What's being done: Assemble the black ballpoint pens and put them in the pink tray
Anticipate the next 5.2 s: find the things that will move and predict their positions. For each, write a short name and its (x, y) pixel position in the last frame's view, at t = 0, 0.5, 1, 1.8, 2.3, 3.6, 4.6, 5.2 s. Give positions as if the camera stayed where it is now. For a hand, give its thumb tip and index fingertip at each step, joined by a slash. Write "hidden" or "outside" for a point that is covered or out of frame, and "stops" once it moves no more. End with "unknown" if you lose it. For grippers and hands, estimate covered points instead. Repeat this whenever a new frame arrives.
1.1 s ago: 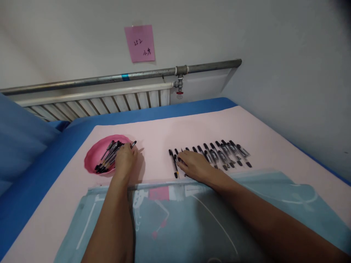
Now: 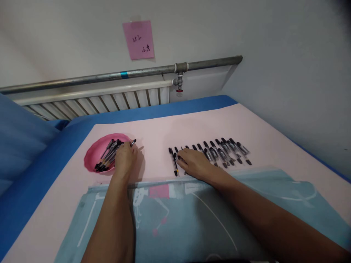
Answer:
black capped ballpoint pen: (131, 145) (130, 145) (130, 146) (131, 145) (129, 146) (125, 150) stops
clear pen barrel with black grip: (173, 162) (173, 162) (173, 162) (173, 162) (173, 162) (180, 151) (188, 152) (179, 173)
thin black ink refill: (175, 164) (175, 164) (175, 164) (175, 164) (175, 164) hidden (169, 159) (155, 142)
left hand: (134, 147)/(131, 146) (134, 147)/(131, 145) (134, 146)/(131, 146) (134, 147)/(131, 145) (130, 144)/(129, 142) (178, 157)/(177, 159) (165, 163)/(164, 166) (163, 145)/(160, 142)
right hand: (180, 159)/(180, 159) (180, 159)/(180, 159) (180, 158)/(180, 159) (180, 159)/(180, 160) (180, 158)/(181, 160) (179, 150)/(178, 153) (182, 147)/(183, 151) (169, 167)/(170, 168)

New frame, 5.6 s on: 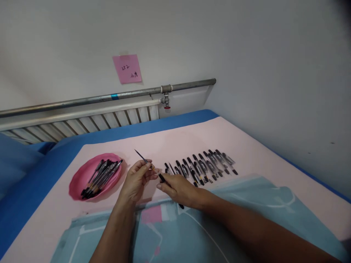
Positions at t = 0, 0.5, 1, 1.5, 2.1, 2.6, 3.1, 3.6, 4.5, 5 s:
clear pen barrel with black grip: (171, 191) (171, 191) (171, 191) (171, 191) (183, 171) (182, 171) (176, 182) (175, 185) (173, 188) (174, 188)
thin black ink refill: (146, 161) (147, 162) (146, 161) (149, 162) (174, 145) (175, 152) (162, 168) (159, 172) hidden hidden
small silver pen tip: (177, 191) (177, 191) (177, 191) (177, 191) (177, 191) (165, 179) (152, 166) (157, 169) (160, 172) (160, 172)
left hand: (153, 163)/(151, 161) (153, 163)/(152, 163) (153, 164)/(152, 165) (155, 164)/(155, 166) (164, 172)/(164, 172) (176, 190)/(179, 191) (152, 166)/(153, 164) (157, 169)/(157, 168) (160, 169)/(159, 171) (161, 168)/(161, 170)
right hand: (159, 186)/(159, 185) (159, 187)/(158, 182) (160, 186)/(156, 175) (160, 187)/(157, 177) (172, 160)/(173, 164) (171, 162)/(171, 163) (164, 178)/(166, 179) (164, 183)/(165, 182) (160, 181)/(159, 183) (160, 181)/(159, 183)

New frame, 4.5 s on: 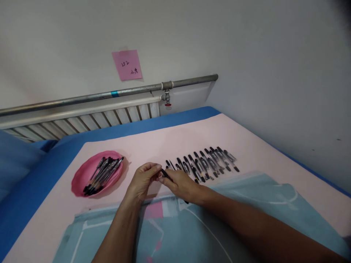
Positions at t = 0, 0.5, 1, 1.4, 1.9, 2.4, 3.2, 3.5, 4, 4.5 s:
clear pen barrel with black grip: (174, 185) (175, 185) (175, 186) (175, 186) (175, 186) (175, 186) (175, 186) (175, 187) (176, 188) (184, 168)
small silver pen tip: (161, 169) (161, 169) (161, 169) (161, 168) hidden hidden hidden hidden hidden (174, 149)
left hand: (161, 166)/(161, 168) (162, 165)/(162, 167) (162, 164)/(163, 166) (162, 165)/(163, 165) (163, 166)/(163, 166) (163, 167)/(162, 170) (163, 167)/(161, 172) (163, 168)/(163, 169) (162, 167)/(162, 172) (171, 171)/(172, 172)
right hand: (161, 178)/(160, 180) (161, 178)/(160, 180) (161, 178)/(159, 180) (160, 178)/(158, 179) (160, 178)/(158, 178) (161, 178)/(159, 179) (161, 179)/(159, 180) (160, 179)/(160, 183) (163, 179)/(164, 184) (172, 159)/(174, 167)

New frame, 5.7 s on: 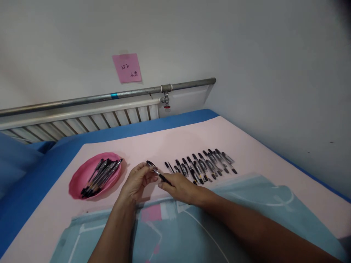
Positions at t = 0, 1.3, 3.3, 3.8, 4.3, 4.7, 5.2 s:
clear pen barrel with black grip: (164, 179) (163, 178) (104, 169) (102, 170) hidden hidden hidden
clear pen barrel with black grip: (169, 169) (169, 169) (164, 177) (165, 176) (167, 178) (165, 177) (180, 158)
thin black ink refill: (172, 168) (172, 168) (172, 168) (172, 168) (172, 168) (172, 168) (175, 176)
left hand: (155, 167)/(152, 167) (156, 167)/(153, 168) (108, 168)/(110, 165) (107, 170)/(107, 168) (107, 167)/(106, 165) (144, 165)/(145, 162) (168, 171)/(172, 167)
right hand: (160, 184)/(155, 179) (159, 185)/(159, 184) (161, 176)/(160, 180) (162, 176)/(160, 181) (170, 164)/(169, 167) (169, 179)/(165, 179) (180, 157)/(176, 156)

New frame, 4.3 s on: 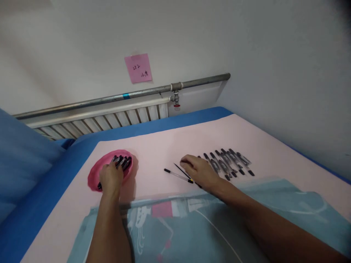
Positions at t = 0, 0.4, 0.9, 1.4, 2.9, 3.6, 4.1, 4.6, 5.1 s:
clear pen barrel with black grip: (178, 176) (176, 175) (193, 157) (194, 156) (180, 176) (178, 180) (179, 173) (161, 164) (161, 167)
thin black ink refill: (184, 172) (184, 172) (189, 174) (177, 181) (155, 155) (157, 156) (178, 164) (168, 157) (169, 160)
left hand: (121, 164)/(120, 162) (155, 163)/(156, 160) (180, 169)/(183, 166) (166, 170)/(163, 168) (155, 158)/(153, 156) (156, 158)/(154, 156) (178, 170)/(180, 165) (162, 157)/(165, 154) (164, 159)/(167, 157)
right hand: (182, 163)/(181, 166) (180, 177)/(176, 177) (192, 156)/(188, 155) (194, 156)/(189, 155) (181, 177)/(178, 177) (180, 181)/(177, 180) (176, 174)/(175, 174) (199, 175)/(197, 179) (197, 179)/(194, 182)

